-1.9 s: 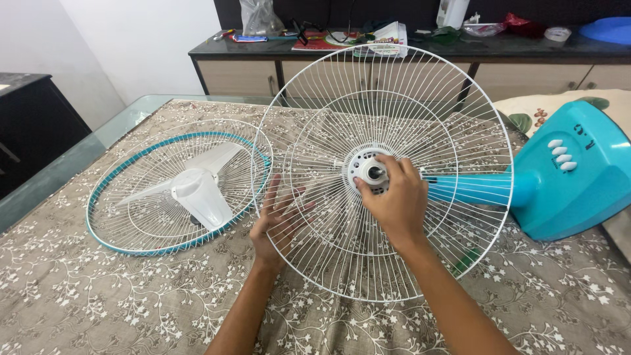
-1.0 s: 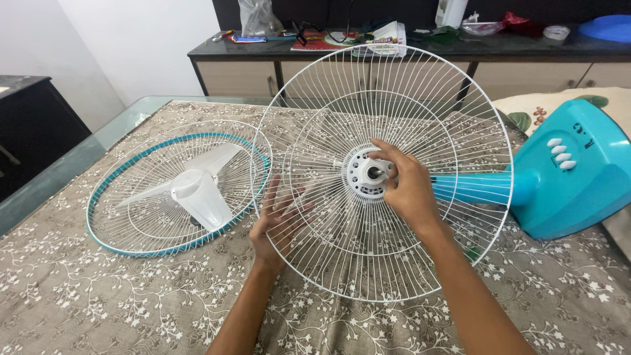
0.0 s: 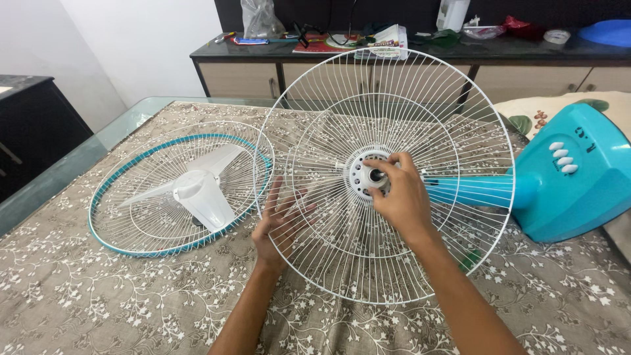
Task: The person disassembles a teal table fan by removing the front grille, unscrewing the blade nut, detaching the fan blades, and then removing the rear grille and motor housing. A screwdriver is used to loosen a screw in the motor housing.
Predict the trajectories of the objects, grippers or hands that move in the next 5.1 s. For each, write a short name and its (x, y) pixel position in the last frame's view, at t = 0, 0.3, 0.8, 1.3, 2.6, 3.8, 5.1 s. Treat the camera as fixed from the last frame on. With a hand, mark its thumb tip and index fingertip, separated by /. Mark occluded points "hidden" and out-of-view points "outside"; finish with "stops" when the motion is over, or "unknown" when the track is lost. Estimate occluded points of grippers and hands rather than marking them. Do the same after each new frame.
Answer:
right hand: (368, 192)/(365, 164) (381, 192)/(365, 162) (367, 188)/(377, 151) (359, 191)/(370, 163) (358, 198)/(381, 156) (389, 191)/(366, 161) (364, 197)/(370, 166)

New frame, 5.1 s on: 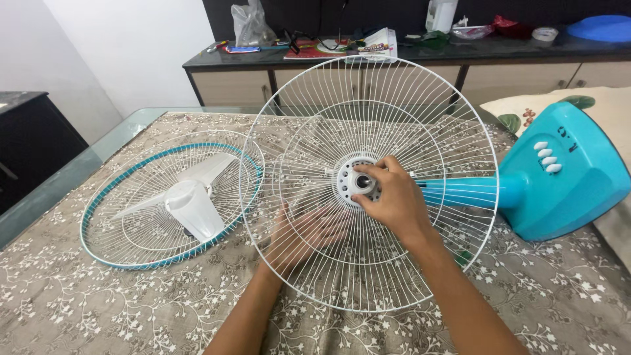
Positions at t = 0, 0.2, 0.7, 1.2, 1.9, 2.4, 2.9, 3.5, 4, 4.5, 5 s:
right hand: (351, 203)/(356, 172) (352, 203)/(353, 171) (368, 192)/(357, 156) (355, 191)/(374, 162) (356, 192)/(359, 162) (378, 187)/(354, 164) (349, 192)/(367, 166) (374, 194)/(353, 164) (368, 198)/(361, 159) (360, 198)/(367, 169) (376, 188)/(351, 175)

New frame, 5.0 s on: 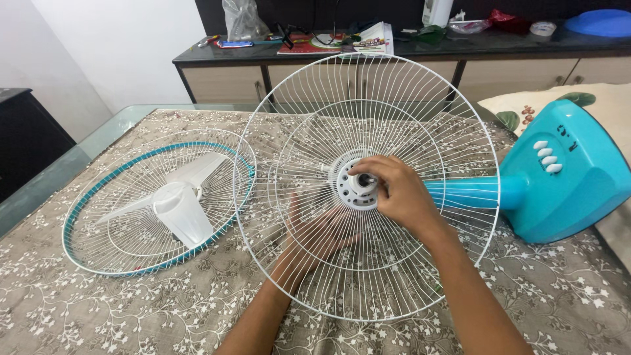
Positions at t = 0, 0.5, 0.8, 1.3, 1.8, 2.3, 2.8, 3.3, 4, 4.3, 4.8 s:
right hand: (376, 189)/(350, 175) (355, 208)/(368, 167) (375, 199)/(360, 168) (381, 195)/(348, 167) (357, 211)/(365, 170) (380, 193)/(354, 175) (376, 189)/(353, 158) (364, 202)/(366, 168) (382, 202)/(347, 165) (397, 192)/(385, 161) (387, 191)/(364, 151)

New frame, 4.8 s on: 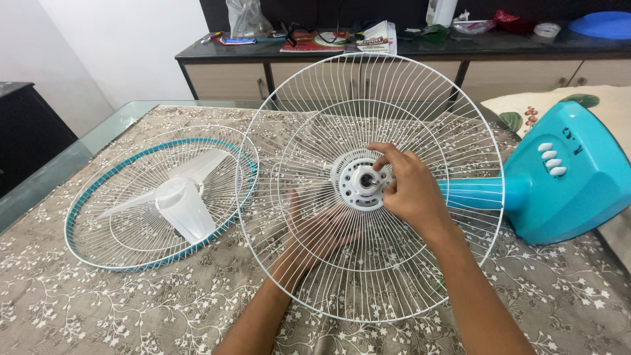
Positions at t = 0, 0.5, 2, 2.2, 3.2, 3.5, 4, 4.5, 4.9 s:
right hand: (390, 190)/(368, 150) (379, 202)/(344, 163) (381, 201)/(350, 156) (408, 187)/(388, 140) (385, 194)/(351, 149) (397, 203)/(386, 152) (381, 200)/(361, 146) (376, 209)/(345, 163) (402, 203)/(391, 149)

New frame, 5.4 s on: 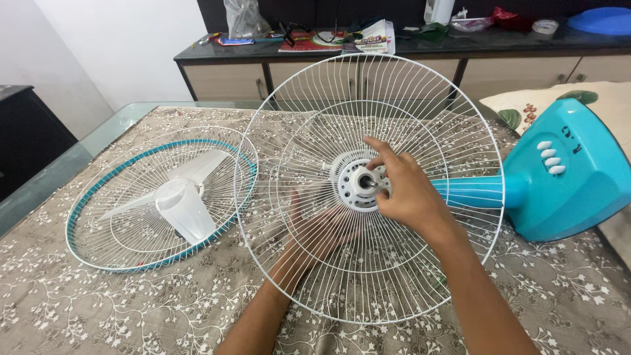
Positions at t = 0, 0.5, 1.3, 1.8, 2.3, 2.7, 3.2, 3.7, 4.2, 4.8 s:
white plastic lock nut: (366, 181) (368, 183) (364, 196) (365, 213) (363, 207) (368, 205) (366, 206) (369, 206) (366, 208) (372, 203)
right hand: (379, 197)/(365, 140) (361, 211)/(353, 161) (358, 216)/(354, 184) (361, 236)/(353, 211) (362, 213)/(359, 205) (362, 205)/(361, 201) (362, 206)/(363, 206) (363, 206)/(365, 206) (363, 210)/(364, 205) (368, 210)/(369, 197)

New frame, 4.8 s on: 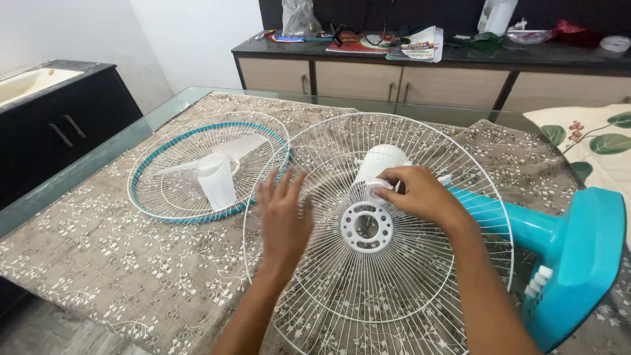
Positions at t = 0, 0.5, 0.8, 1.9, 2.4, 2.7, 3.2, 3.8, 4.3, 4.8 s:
white plastic lock nut: (380, 189) (382, 184) (386, 170) (370, 165) (361, 179) (356, 187) (332, 205) (283, 180) (249, 162) (249, 162)
white wire rear fan grille: (367, 227) (369, 228) (352, 211) (198, 151) (210, 148) stops
teal fan stand with white motor: (515, 225) (515, 225) (515, 225) (515, 225) (515, 225) (515, 225) (515, 225) (515, 225) (515, 225) (509, 213)
left hand: (312, 196)/(302, 172) (257, 204)/(270, 207) (232, 195)/(248, 197) (172, 182)/(177, 197) (214, 198)/(211, 201) (247, 204)/(239, 202) (312, 201)/(315, 188) (242, 151)/(246, 148) (300, 151)/(304, 142) (363, 203)/(359, 162)
right hand: (374, 195)/(378, 185) (380, 191)/(384, 179) (383, 177)/(389, 162) (366, 171)/(368, 155) (357, 182)/(361, 163) (357, 186)/(355, 172) (344, 203)/(342, 183) (358, 193)/(360, 177) (429, 189)/(439, 154) (462, 209)/(460, 177)

